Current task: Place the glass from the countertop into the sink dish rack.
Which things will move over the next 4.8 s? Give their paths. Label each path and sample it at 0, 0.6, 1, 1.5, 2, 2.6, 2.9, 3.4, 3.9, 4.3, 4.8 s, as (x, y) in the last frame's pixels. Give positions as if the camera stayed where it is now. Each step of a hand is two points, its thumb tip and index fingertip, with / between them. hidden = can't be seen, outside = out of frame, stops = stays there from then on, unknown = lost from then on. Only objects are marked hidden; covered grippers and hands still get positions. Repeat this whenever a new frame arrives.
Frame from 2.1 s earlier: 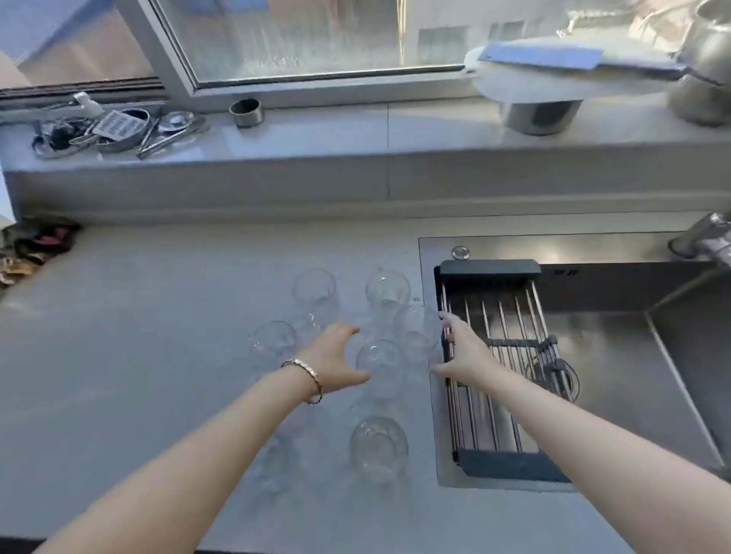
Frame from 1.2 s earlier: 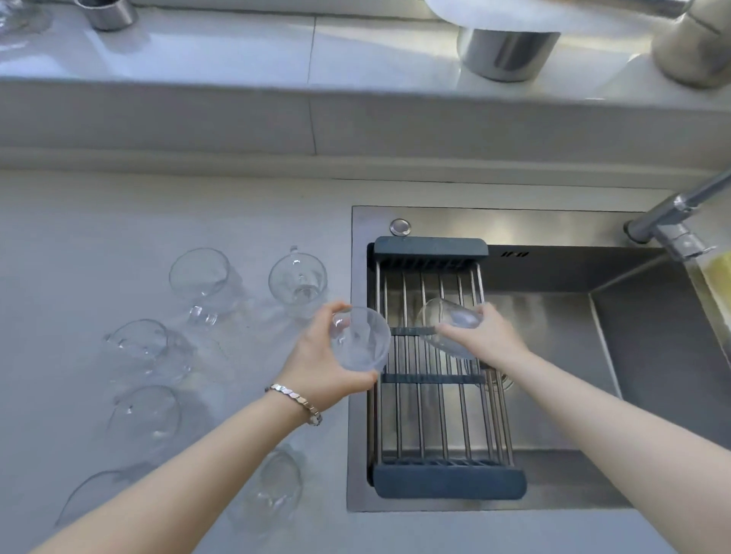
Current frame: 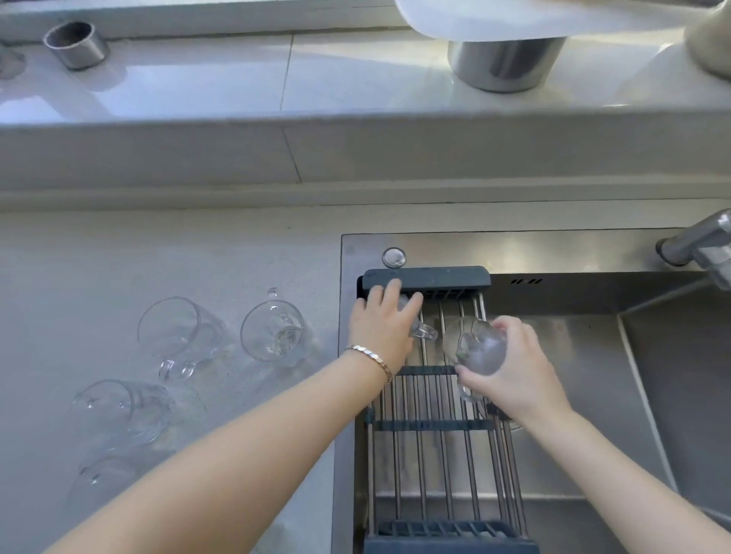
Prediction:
clear glass mug: (481, 347) (452, 313) stops
clear glass mug: (275, 332) (275, 332) (279, 330) (420, 418) (398, 368) (407, 378) (402, 372) (398, 366) stops
clear glass mug: (179, 334) (179, 334) (182, 324) (248, 365) (290, 405) (497, 415) (462, 385) (456, 384) stops
clear glass mug: outside outside outside outside outside outside outside outside (254, 550) (440, 481) (396, 424)
clear glass mug: (121, 412) (121, 412) (121, 412) (121, 412) (121, 412) (121, 412) (121, 412) (121, 412) (126, 397) (256, 433) (279, 488)
left hand: (413, 335)/(415, 291) (372, 351)/(401, 308) (216, 343)/(139, 290) (268, 399)/(232, 330) (306, 443)/(282, 356) (418, 399)/(418, 339) (384, 391)/(417, 350) (278, 401)/(291, 368) (144, 417)/(107, 378) (268, 469)/(245, 386) (296, 523)/(284, 435)
right hand: (456, 368)/(484, 322) (437, 346)/(451, 299) (267, 371)/(295, 303) (404, 435)/(434, 391) (385, 361)/(418, 346) (470, 420)/(494, 376) (440, 386)/(475, 357) (357, 525)/(353, 452) outside/(259, 502) (426, 524)/(453, 454) (381, 414)/(425, 400)

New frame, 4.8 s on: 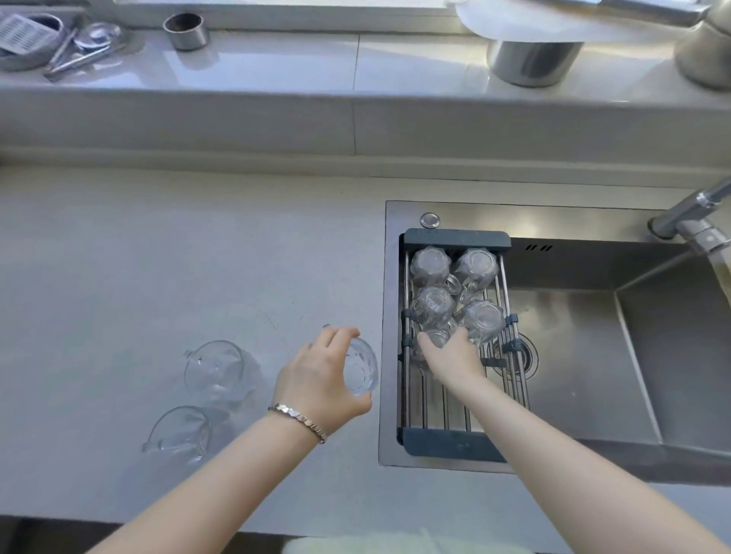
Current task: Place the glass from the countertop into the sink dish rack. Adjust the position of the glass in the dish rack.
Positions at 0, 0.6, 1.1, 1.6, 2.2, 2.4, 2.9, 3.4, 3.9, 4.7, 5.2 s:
clear glass mug: (352, 367) (507, 388) (496, 370) (479, 359) stops
clear glass mug: (183, 437) (183, 437) (183, 437) (183, 437) (183, 437) (183, 437) (253, 441) (485, 401) (436, 401) stops
clear glass mug: (219, 371) (219, 371) (219, 371) (219, 371) (216, 367) (192, 355) (201, 366) (343, 393) (349, 419) (501, 411) (486, 406)
left hand: (371, 382)/(360, 324) (486, 368)/(472, 350) (419, 379)/(437, 338) (418, 358)/(442, 323) (240, 385)/(221, 337) (215, 365)/(181, 333) (224, 373)/(198, 336) (362, 415)/(336, 353) (371, 438)/(343, 376) (436, 413)/(447, 381) (435, 407)/(445, 382)
right hand: (422, 335)/(455, 332) (513, 424)/(538, 371) (504, 386)/(485, 347) (513, 417)/(478, 372) (252, 466)/(259, 400) (195, 483)/(219, 399) (243, 483)/(267, 411) (467, 417)/(475, 372) (424, 409)/(435, 371) (515, 425)/(496, 383) (499, 420)/(473, 389)

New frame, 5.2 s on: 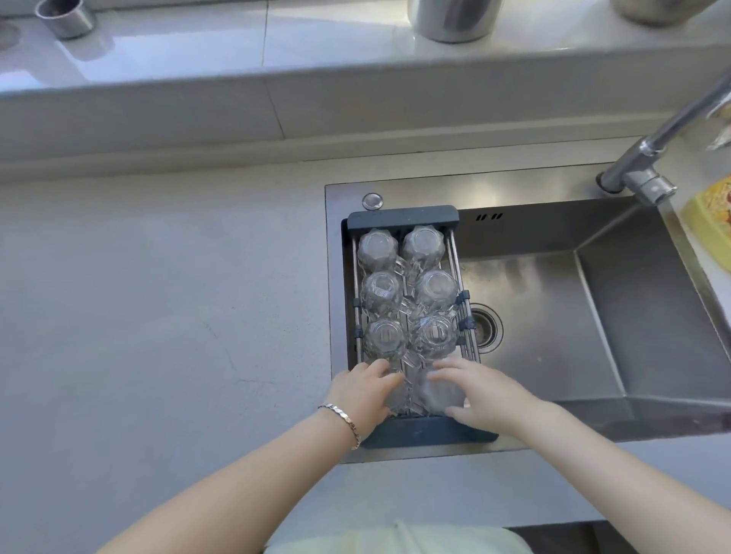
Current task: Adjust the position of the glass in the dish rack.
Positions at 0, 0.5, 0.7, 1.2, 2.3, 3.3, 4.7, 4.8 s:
clear glass mug: (423, 247) (418, 249) (422, 255) (471, 223) (420, 248) stops
clear glass mug: (435, 290) (435, 290) (435, 290) (435, 290) (436, 291) (457, 278) (427, 288) (427, 288)
left hand: (387, 397)/(398, 370) (369, 247)/(389, 221) (372, 262)/(395, 231) (393, 252)/(376, 227) (380, 250)/(377, 215) (386, 301)/(387, 263) (371, 348)/(408, 319) (372, 346)/(404, 316)
right hand: (450, 403)/(424, 374) (438, 247)/(402, 236) (430, 249)/(406, 242) (466, 237)/(485, 204) (441, 283)/(426, 249) (445, 257)/(466, 258) (436, 318)/(443, 277) (429, 347)/(426, 305)

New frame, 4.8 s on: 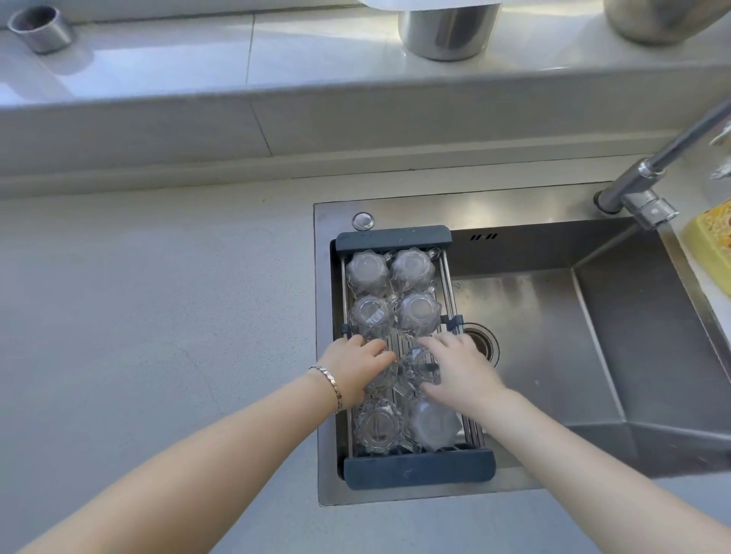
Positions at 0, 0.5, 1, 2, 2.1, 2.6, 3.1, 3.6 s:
clear glass mug: (421, 364) (452, 362) (433, 364) (427, 361) stops
clear glass mug: (434, 423) (434, 423) (434, 423) (434, 423) (434, 423) (428, 411) (484, 418) (426, 414)
left hand: (361, 376)/(394, 344) (374, 385)/(368, 334) (398, 375)/(367, 339) (388, 381)/(376, 327) (386, 392)/(391, 345) (342, 462)/(376, 435) (395, 448)/(391, 395) (393, 439)/(384, 384)
right hand: (421, 379)/(417, 332) (448, 387)/(444, 332) (445, 389)/(422, 340) (407, 371)/(442, 341) (425, 370)/(453, 348) (404, 436)/(431, 391) (470, 447)/(491, 390) (409, 437)/(429, 389)

